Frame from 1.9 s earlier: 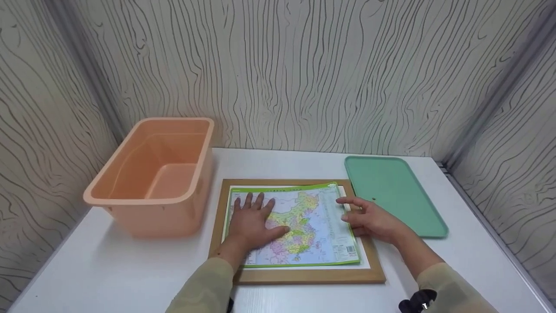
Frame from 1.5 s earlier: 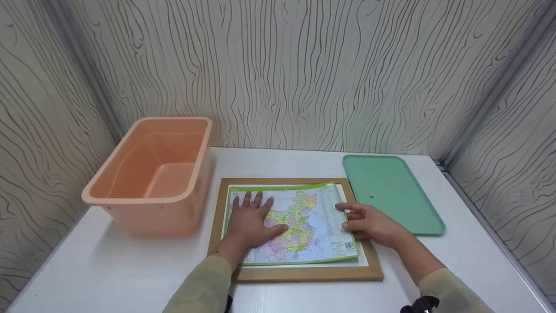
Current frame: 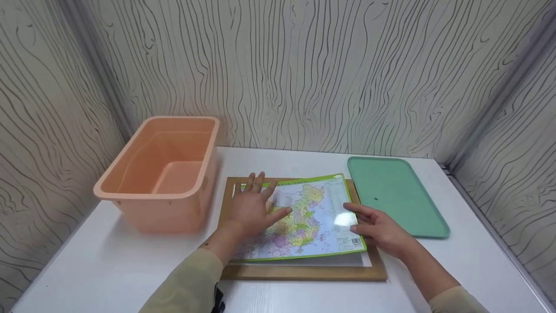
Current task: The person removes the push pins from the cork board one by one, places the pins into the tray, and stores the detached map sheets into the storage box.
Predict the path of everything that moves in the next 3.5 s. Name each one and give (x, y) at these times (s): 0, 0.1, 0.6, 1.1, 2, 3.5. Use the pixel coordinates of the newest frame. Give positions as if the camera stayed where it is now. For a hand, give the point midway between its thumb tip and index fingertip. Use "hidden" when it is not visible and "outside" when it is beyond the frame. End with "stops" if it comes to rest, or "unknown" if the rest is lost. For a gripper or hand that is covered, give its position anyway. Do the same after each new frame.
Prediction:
green-bordered map sheet: (295, 218) (296, 217) (297, 213) (299, 208) (303, 196) (302, 161)
right hand: (352, 223) (354, 222) (358, 220) (362, 215) (367, 206) (370, 174)

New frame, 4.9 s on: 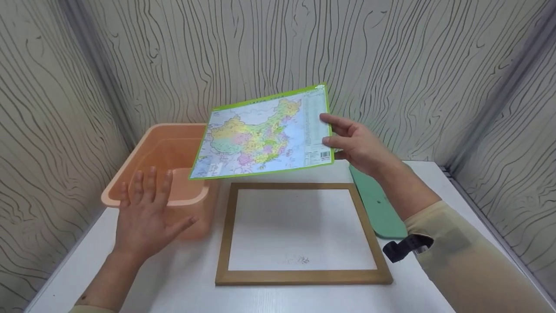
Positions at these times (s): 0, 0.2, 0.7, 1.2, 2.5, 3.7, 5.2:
green-bordered map sheet: (263, 136) (263, 135) (265, 137) (252, 142) (235, 153) (223, 162) (217, 168)
left hand: (189, 203) (194, 203) (206, 204) stops
right hand: (327, 136) (326, 136) (326, 135) (309, 137) (274, 141) (255, 153) (251, 157)

